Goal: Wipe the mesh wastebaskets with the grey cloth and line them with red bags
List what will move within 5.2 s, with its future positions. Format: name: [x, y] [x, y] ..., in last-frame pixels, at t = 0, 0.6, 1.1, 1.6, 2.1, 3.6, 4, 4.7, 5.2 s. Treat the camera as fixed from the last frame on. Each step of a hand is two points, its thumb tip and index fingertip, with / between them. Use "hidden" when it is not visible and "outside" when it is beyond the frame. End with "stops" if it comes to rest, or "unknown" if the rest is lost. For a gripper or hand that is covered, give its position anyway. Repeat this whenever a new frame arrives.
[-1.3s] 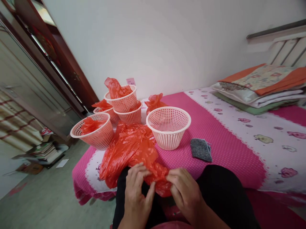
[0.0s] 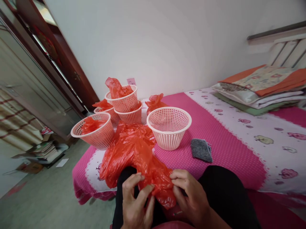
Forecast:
red plastic bag: [154, 175] [152, 173] [155, 160] [157, 158] [155, 161] [155, 162] [155, 166] [156, 166] [155, 169]
left hand: [146, 189]/[151, 186] [139, 187]/[144, 197] [145, 181]/[152, 173] [156, 183]/[163, 174] [154, 185]/[162, 182] [147, 164]/[147, 170] [150, 167]/[149, 180] [155, 168]/[154, 176] [152, 165]/[149, 178]
right hand: [176, 183]/[171, 185] [176, 180]/[172, 185] [165, 181]/[161, 175] [168, 169]/[165, 171] [168, 170]/[162, 167] [171, 171]/[166, 169] [170, 167]/[167, 171] [166, 172]/[163, 170] [162, 177]/[159, 177]

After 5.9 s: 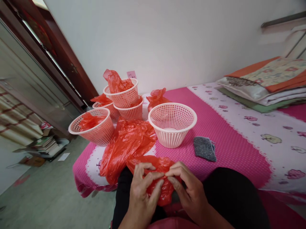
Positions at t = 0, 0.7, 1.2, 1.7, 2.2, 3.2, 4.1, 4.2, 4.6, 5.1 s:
red plastic bag: [159, 174] [159, 187] [160, 192] [156, 187] [158, 188] [157, 191] [163, 199] [164, 199] [161, 196] [160, 200]
left hand: [158, 178]/[162, 176] [152, 172]/[151, 179] [153, 176]/[151, 180] [147, 177]/[148, 178] [144, 173]/[143, 175] [141, 189]/[143, 194] [157, 189]/[156, 196] [156, 188]/[156, 192] [154, 185]/[155, 189] [148, 179]/[147, 186]
right hand: [172, 176]/[167, 178] [172, 172]/[174, 182] [174, 173]/[172, 181] [169, 180]/[166, 175] [175, 180]/[170, 185] [177, 185]/[168, 190] [171, 178]/[172, 191] [170, 178]/[172, 192] [159, 194]/[160, 192] [166, 196]/[167, 194]

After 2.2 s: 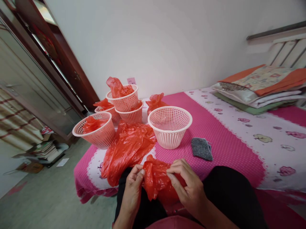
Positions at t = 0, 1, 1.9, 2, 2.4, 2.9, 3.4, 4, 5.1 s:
red plastic bag: [158, 180] [157, 182] [163, 190] [163, 190] [160, 188] [159, 192] [162, 191] [160, 192] [159, 189]
left hand: [145, 168]/[144, 171] [142, 183]/[145, 186] [157, 181]/[156, 188] [156, 180]/[156, 185] [154, 177]/[155, 182] [149, 173]/[148, 180] [153, 177]/[152, 179] [150, 176]/[151, 186] [143, 173]/[145, 178]
right hand: [172, 172]/[168, 175] [174, 177]/[167, 180] [169, 171]/[170, 182] [168, 171]/[170, 183] [159, 186]/[160, 185] [165, 189]/[166, 187] [166, 170]/[173, 183] [165, 173]/[169, 186] [167, 170]/[167, 177]

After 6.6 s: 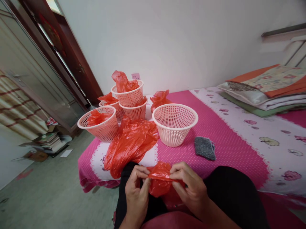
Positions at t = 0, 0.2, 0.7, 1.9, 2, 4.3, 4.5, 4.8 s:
red plastic bag: [161, 181] [162, 179] [161, 181] [165, 190] [167, 190] [170, 138] [177, 137] [192, 132]
left hand: [149, 174]/[148, 179] [162, 181]/[160, 173] [153, 172]/[152, 174] [156, 174]/[157, 178] [157, 177]/[159, 175] unknown
right hand: [176, 175]/[171, 181] [173, 177]/[166, 181] [170, 179]/[164, 168] [170, 168]/[169, 175] [172, 166]/[172, 173] [201, 104]/[194, 100] [213, 109]/[198, 115] [234, 102]/[230, 103]

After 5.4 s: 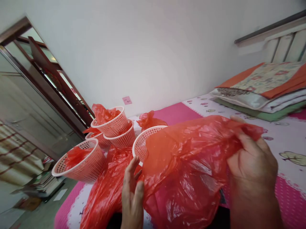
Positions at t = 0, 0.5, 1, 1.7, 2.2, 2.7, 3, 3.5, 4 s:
red plastic bag: [186, 165] [162, 148] [158, 147] [155, 155] [157, 156] [161, 159] [163, 156] [160, 155] [160, 153]
left hand: [145, 175]/[135, 160] [133, 144]/[130, 140] [132, 151]/[132, 149] [138, 167]/[133, 170] [143, 174]/[138, 181] unknown
right hand: [234, 127]/[235, 120] [203, 130]/[210, 118] [193, 133]/[194, 125] [175, 146]/[182, 147] [177, 138]/[183, 145] [178, 144]/[183, 148] [180, 144]/[187, 140] [182, 148]/[186, 148] [182, 140]/[183, 141]

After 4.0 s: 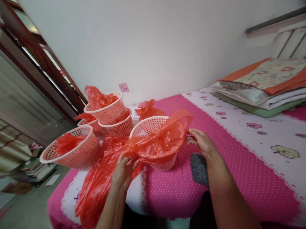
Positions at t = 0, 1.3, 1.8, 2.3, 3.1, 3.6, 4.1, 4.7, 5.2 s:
red plastic bag: [160, 143] [161, 139] [159, 141] [157, 152] [153, 154] [154, 155] [154, 155] [154, 158] [157, 163]
pale pink mesh wastebasket: [157, 144] [157, 144] [158, 145] [157, 152] [154, 154] [154, 155] [154, 155] [155, 159] [157, 165]
left hand: [132, 156]/[126, 155] [133, 143]/[132, 142] [138, 146]/[127, 136] [127, 144]/[129, 144] [130, 141]/[129, 138] [123, 142]/[121, 140] [136, 132]/[133, 133] [150, 126]/[146, 128] [149, 126]/[147, 128]
right hand: [185, 131]/[185, 132] [182, 130]/[181, 123] [181, 132]/[179, 125] [181, 134]/[178, 132] [177, 136]/[175, 136] [178, 137]/[177, 137] [177, 138]/[175, 137] [174, 135]/[173, 131] [175, 132]/[177, 135]

